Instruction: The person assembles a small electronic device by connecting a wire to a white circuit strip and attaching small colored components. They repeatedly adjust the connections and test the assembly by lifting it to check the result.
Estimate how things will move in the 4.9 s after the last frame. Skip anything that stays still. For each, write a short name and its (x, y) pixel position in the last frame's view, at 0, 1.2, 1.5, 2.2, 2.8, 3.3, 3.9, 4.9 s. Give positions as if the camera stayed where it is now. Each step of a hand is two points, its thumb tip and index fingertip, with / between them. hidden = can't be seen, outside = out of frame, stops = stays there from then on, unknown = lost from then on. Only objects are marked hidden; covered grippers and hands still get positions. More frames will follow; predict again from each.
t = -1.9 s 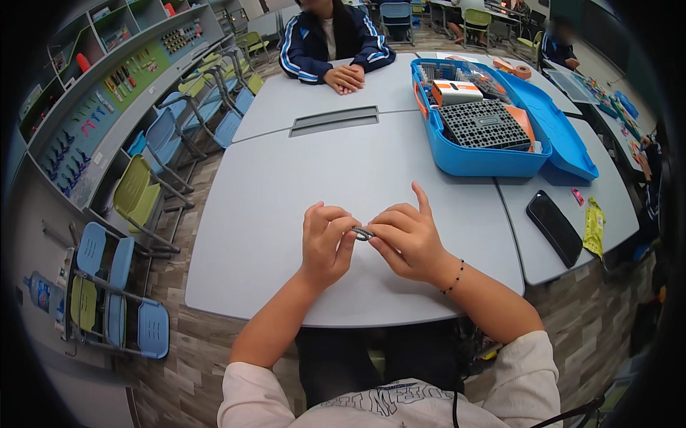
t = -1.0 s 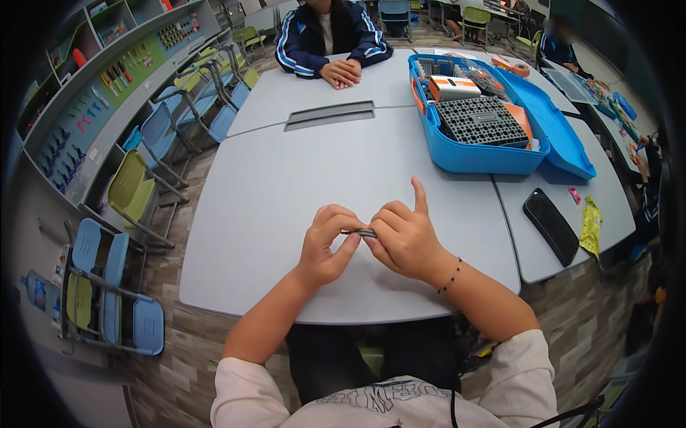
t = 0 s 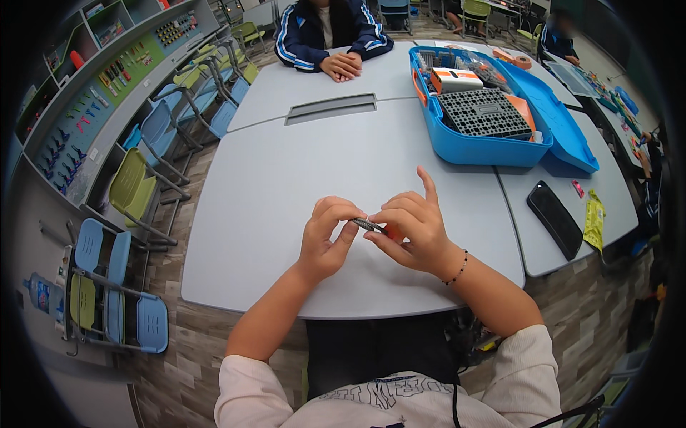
gray flexible cable with pink connector: (366, 225) hidden hidden hidden (348, 187) (405, 129) hidden hidden
orange brick: hidden hidden hidden hidden (377, 189) (425, 159) (354, 203) (362, 204)
long white studded plate: hidden hidden hidden hidden (393, 202) (434, 194) hidden (369, 215)
small white brick: hidden hidden hidden hidden (384, 196) (428, 179) hidden hidden
left hand: (357, 222)/(361, 217) (343, 217)/(340, 204) (331, 215)/(333, 207) (360, 215)/(379, 211) (323, 194)/(333, 197) (355, 199)/(358, 210) (324, 183)/(332, 181) (338, 204)/(338, 203)
right hand: (368, 232)/(378, 225) (331, 226)/(346, 219) (328, 225)/(340, 217) (336, 224)/(338, 202) (379, 204)/(377, 183) (435, 156)/(418, 167) (361, 217)/(358, 198) (365, 223)/(364, 202)

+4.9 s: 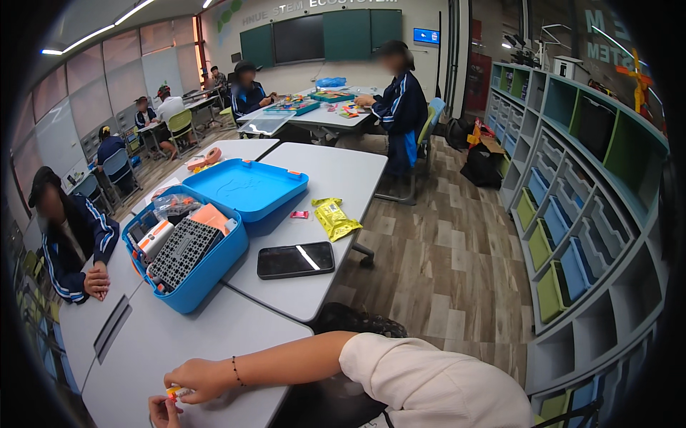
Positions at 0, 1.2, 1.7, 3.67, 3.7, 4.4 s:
gray flexible cable with pink connector: hidden (156, 399) (159, 408) (168, 368) (170, 364) (189, 310)
orange brick: (174, 391) (169, 391) (159, 380) (147, 368) (144, 354) (160, 306)
long white studded plate: (184, 393) (193, 397) (183, 402) (158, 390) (153, 375) (153, 325)
small white brick: hidden hidden hidden (143, 374) (140, 361) hidden
right hand: (187, 400)/(174, 387) (163, 379)/(156, 391) (159, 373)/(151, 379) (154, 349)/(157, 362) (154, 339)/(156, 353) (180, 291)/(173, 305)

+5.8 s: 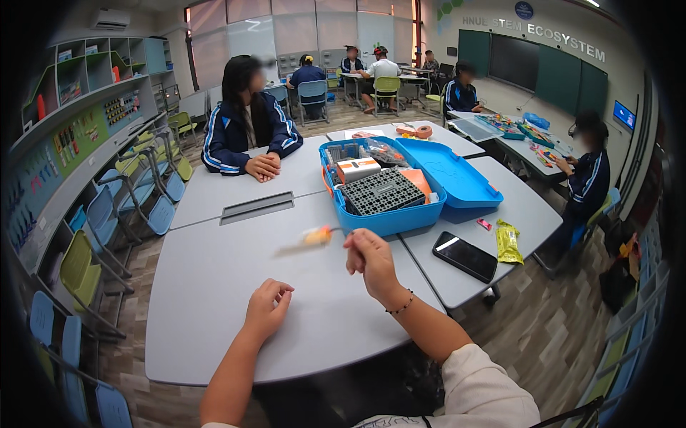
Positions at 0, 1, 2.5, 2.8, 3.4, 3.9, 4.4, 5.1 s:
gray flexible cable with pink connector: (347, 235) (328, 254) (220, 248) (241, 237) (257, 235) (236, 276) (230, 273) (267, 256)
orange brick: (316, 235) (355, 236) (265, 266) (287, 255) (285, 272) (284, 285) (288, 284) (281, 283)
long white studded plate: (298, 247) (378, 228) (284, 284) (301, 271) (309, 265) (299, 291) (303, 290) (295, 286)
small white brick: hidden (364, 241) (266, 276) (292, 263) (297, 258) (288, 293) stops
left hand: (288, 294)/(290, 292) (239, 272)/(271, 267) (281, 280)/(281, 273) (302, 294)/(297, 279) (277, 276)/(283, 271) (270, 276)/(275, 278) (250, 270)/(257, 285) (277, 282)/(280, 291)
right hand: (358, 232)/(345, 246) (325, 262)/(319, 276) (306, 295)/(300, 284) (309, 279)/(303, 289) (317, 269)/(320, 284) (304, 296)/(305, 300) (298, 294)/(299, 301) (299, 296)/(307, 293)

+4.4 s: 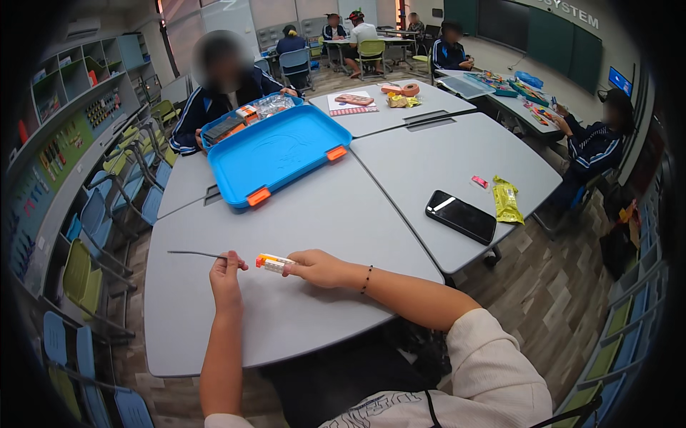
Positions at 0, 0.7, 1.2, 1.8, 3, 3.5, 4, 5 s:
gray flexible cable with pink connector: (209, 255) (266, 229) (269, 229) (275, 258) (250, 266) stops
orange brick: (271, 259) (268, 257) (270, 258) (286, 234) (283, 250) (275, 267) (275, 268) (279, 273)
long white studded plate: (287, 263) (278, 261) (280, 262) (298, 238) (299, 245) (292, 261) (298, 243) (298, 265)
shorter white studded plate: hidden hidden hidden hidden hidden hidden (290, 240) (287, 265)
small white brick: (273, 266) (273, 267) (272, 270) (268, 281) hidden hidden hidden (268, 280)
left hand: (231, 249)/(240, 263) (260, 258)/(265, 267) (262, 262)/(269, 265) (263, 270)/(255, 277) (283, 271)/(278, 270) (291, 272)/(271, 265) (288, 274)/(277, 265) (284, 270)/(281, 275)
right hand: (282, 268)/(285, 275) (283, 270)/(292, 266) (281, 267)/(291, 270) (297, 238)/(297, 248) (300, 248)/(300, 253) (298, 264)/(289, 261) (308, 246)/(298, 249) (293, 260)/(298, 273)

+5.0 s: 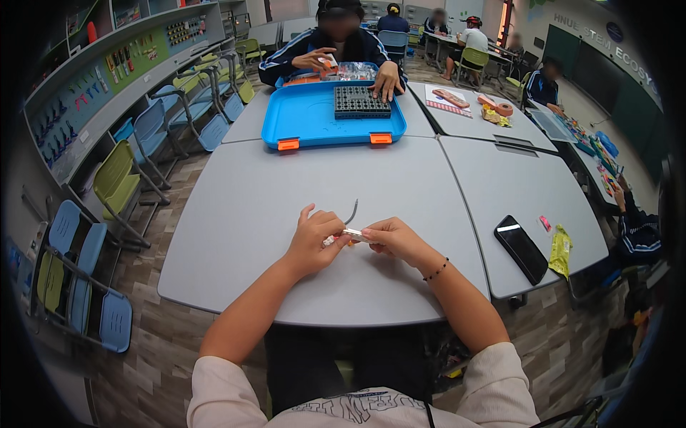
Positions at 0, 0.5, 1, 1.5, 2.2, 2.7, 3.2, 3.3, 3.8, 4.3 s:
orange brick: (350, 243) (350, 243) (350, 243) (350, 243) (349, 227) stops
long white studded plate: (362, 236) (371, 217) (366, 234) (368, 253) (367, 250) (367, 249) (351, 246) (359, 238) (361, 240) (369, 244)
shorter white studded plate: (352, 232) (362, 233) (317, 236) (337, 245) (343, 248) (346, 254) (338, 236) (338, 240) (329, 245) (334, 245)
small white brick: (328, 241) (328, 241) (328, 241) hidden hidden hidden hidden hidden (341, 246) (346, 244)
left hand: (346, 237)/(342, 240) (347, 241)/(343, 242) (318, 219)/(317, 217) (334, 246)/(332, 248) (340, 246)/(336, 249) (345, 253)/(344, 254) (333, 238)/(337, 234) (334, 240)/(337, 237) (328, 249)/(329, 241) (335, 250)/(334, 244)
right hand: (361, 230)/(358, 244) (373, 211)/(364, 227) (373, 232)/(371, 237) (375, 249)/(374, 247) (350, 250)/(356, 237) (362, 234)/(362, 229) (352, 255)/(353, 244) (357, 248)/(360, 237) (356, 245)/(356, 235) (351, 249)/(352, 240)

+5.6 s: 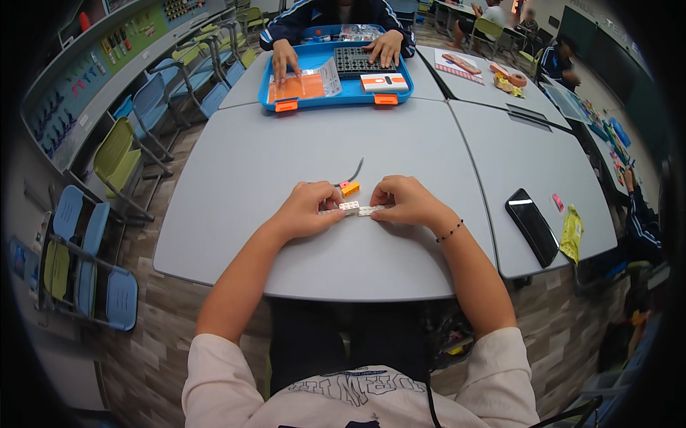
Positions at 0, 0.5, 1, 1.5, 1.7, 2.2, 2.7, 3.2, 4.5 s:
shorter white studded plate: (332, 212) (334, 214) (339, 204) (346, 200) (352, 204) (338, 209) (336, 216) (344, 214) (345, 194)
small white brick: (349, 205) (352, 209) (353, 197) (357, 194) (374, 175) (390, 174) stops
left hand: (343, 216)/(337, 208) (344, 221)/(342, 208) (350, 207)/(347, 198) (348, 207)/(346, 211) (350, 209)/(350, 205) (335, 210)/(337, 205) (329, 209)/(335, 208) (333, 211)/(335, 209) (340, 202)/(344, 187)
right hand: (376, 218)/(376, 207) (369, 218)/(371, 208) (358, 206)/(357, 196) (363, 190)/(373, 198) (382, 167)/(381, 183) (396, 175)/(392, 170) (397, 179)/(394, 175) (396, 181)/(393, 176) (374, 210)/(374, 200)

